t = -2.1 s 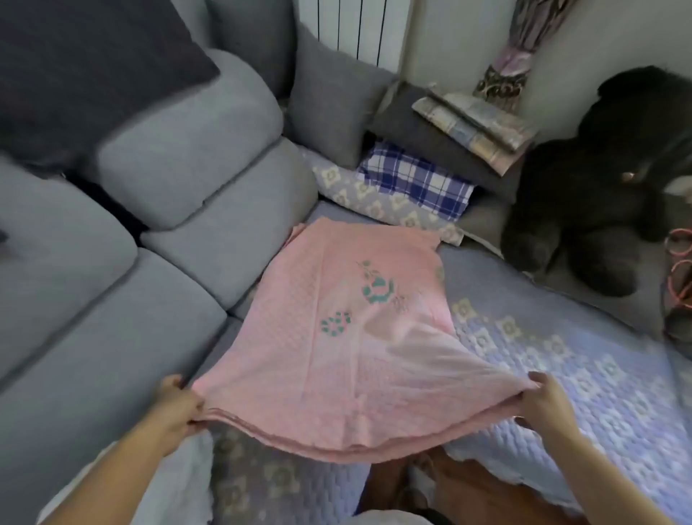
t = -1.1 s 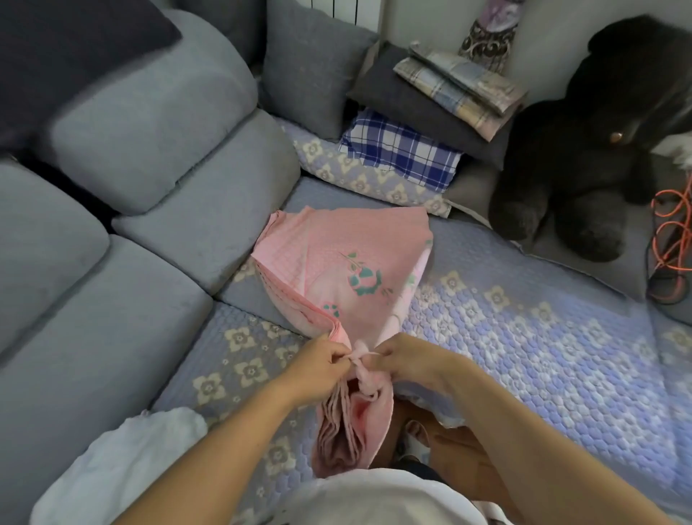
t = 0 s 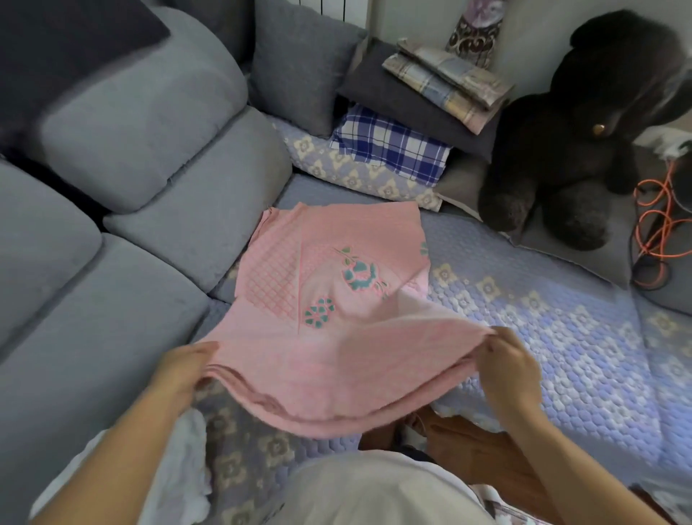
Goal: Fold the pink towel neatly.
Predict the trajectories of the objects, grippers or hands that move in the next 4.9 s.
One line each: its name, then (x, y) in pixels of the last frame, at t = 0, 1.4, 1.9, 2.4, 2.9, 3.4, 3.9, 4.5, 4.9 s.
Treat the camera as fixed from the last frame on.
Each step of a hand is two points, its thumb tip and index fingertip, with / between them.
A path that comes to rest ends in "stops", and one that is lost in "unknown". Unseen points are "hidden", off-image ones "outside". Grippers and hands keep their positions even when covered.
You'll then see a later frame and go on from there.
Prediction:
pink floral towel: (337, 319) (336, 325) (333, 332) (335, 321) (335, 329) (342, 333) (340, 319) (343, 328) (344, 342)
left hand: (215, 349)/(221, 348) (187, 401)/(203, 388) (190, 414)/(205, 400) (205, 421)/(212, 401) (199, 401)/(209, 404) (216, 402)/(221, 397) (199, 391)/(204, 397) (199, 416)/(203, 423) (197, 402)/(197, 392)
right hand: (488, 359)/(481, 361) (535, 387)/(531, 392) (503, 390)/(516, 383) (538, 393)/(531, 375) (525, 394)/(531, 405) (512, 378)/(526, 374) (534, 390)/(523, 376) (548, 389)/(542, 387) (523, 430)/(521, 413)

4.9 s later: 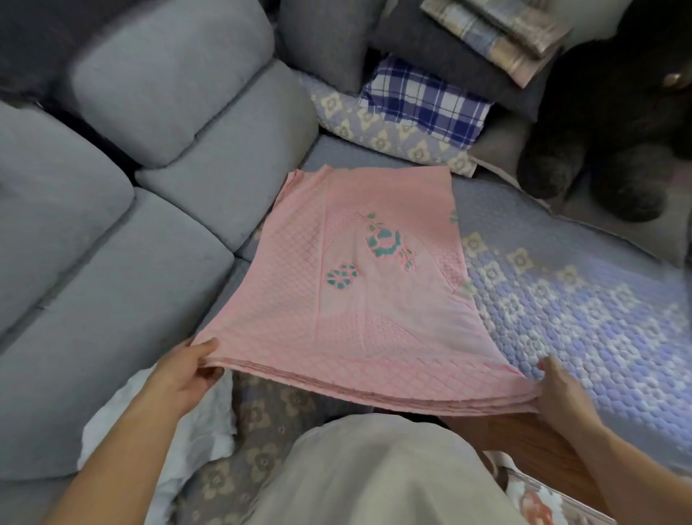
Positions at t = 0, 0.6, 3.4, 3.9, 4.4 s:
pink floral towel: (362, 298) (388, 260) hidden hidden (326, 292)
left hand: (219, 344)/(220, 336) (320, 310)/(356, 320) unknown
right hand: (542, 395)/(542, 378) (352, 366)/(344, 328) unknown

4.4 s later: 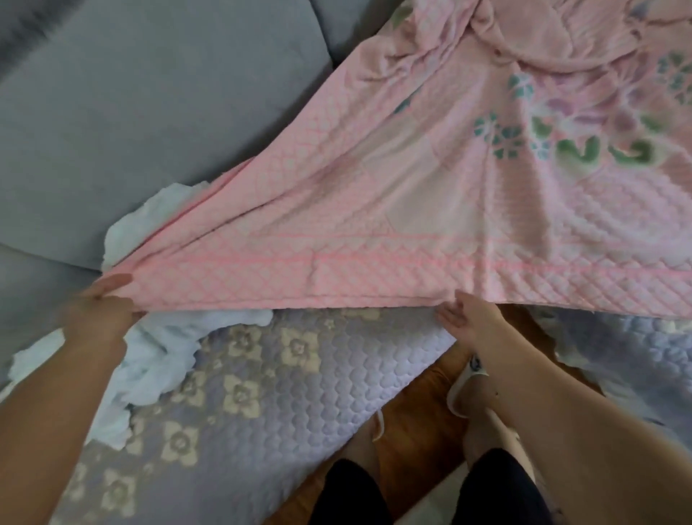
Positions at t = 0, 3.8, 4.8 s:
pink floral towel: (460, 173) (467, 194) (564, 184)
left hand: (137, 301)/(135, 271) (174, 317)/(193, 301) (479, 353)/(454, 319)
right hand: (454, 294)/(452, 295) (495, 320)/(489, 327) outside

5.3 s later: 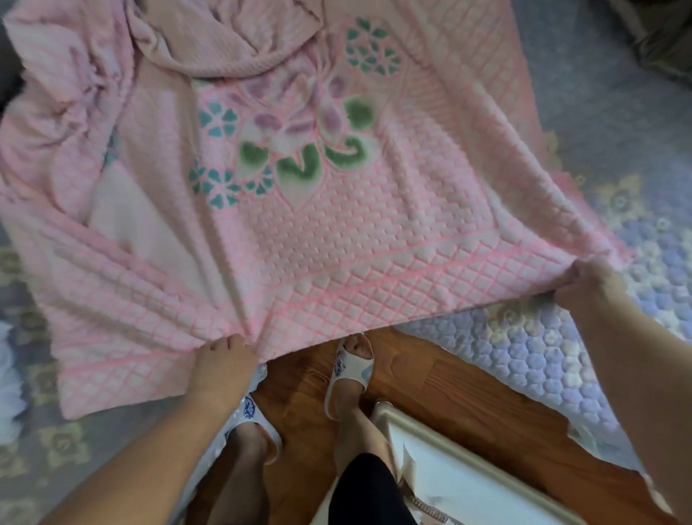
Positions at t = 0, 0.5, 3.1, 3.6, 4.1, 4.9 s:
pink floral towel: (297, 195) (229, 192) hidden hidden hidden (631, 196)
left hand: (230, 371)/(225, 376) (52, 380)/(55, 354) unknown

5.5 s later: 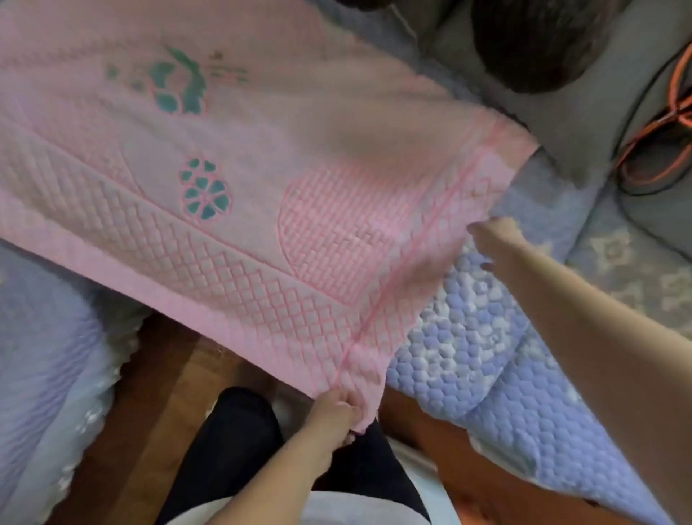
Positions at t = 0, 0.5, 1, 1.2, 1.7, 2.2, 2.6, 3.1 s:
pink floral towel: (270, 179) (272, 180) (206, 155) (110, 137) (22, 102) (79, 97) (71, 76) (107, 52)
left hand: (356, 420)/(364, 412) (343, 422)/(345, 415) outside outside outside outside (24, 46)/(1, 8) (52, 43)/(74, 41)
right hand: (466, 235)/(471, 240) (413, 366)/(415, 368) (140, 105)/(145, 96) (22, 50)/(37, 31) outside outside outside outside

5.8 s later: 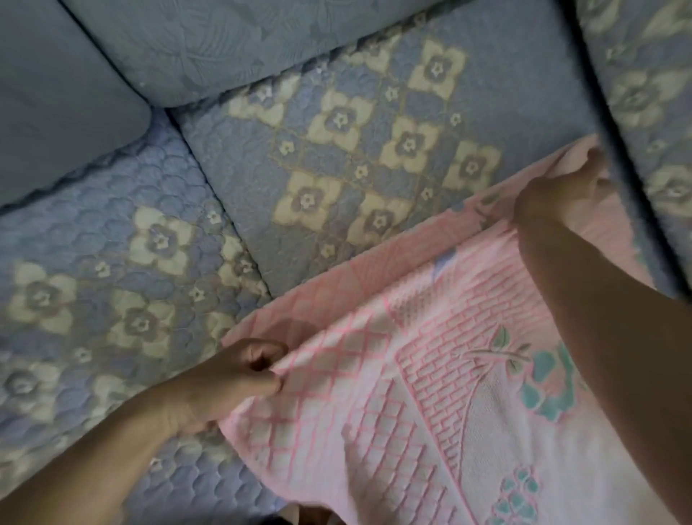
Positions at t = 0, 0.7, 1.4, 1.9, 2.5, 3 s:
pink floral towel: (487, 379) (492, 374) (488, 382) (493, 386) (461, 380) (461, 380)
left hand: (278, 387)/(264, 380) (301, 307)/(294, 296) (370, 282)/(375, 260) (340, 272)/(319, 275) (459, 335)/(478, 302) (507, 375)/(534, 343)
right hand: (507, 167)/(519, 158) (500, 209)/(482, 199) (463, 227)/(458, 203) (405, 307)/(436, 271) (488, 404)/(511, 373) (632, 500)/(648, 492)

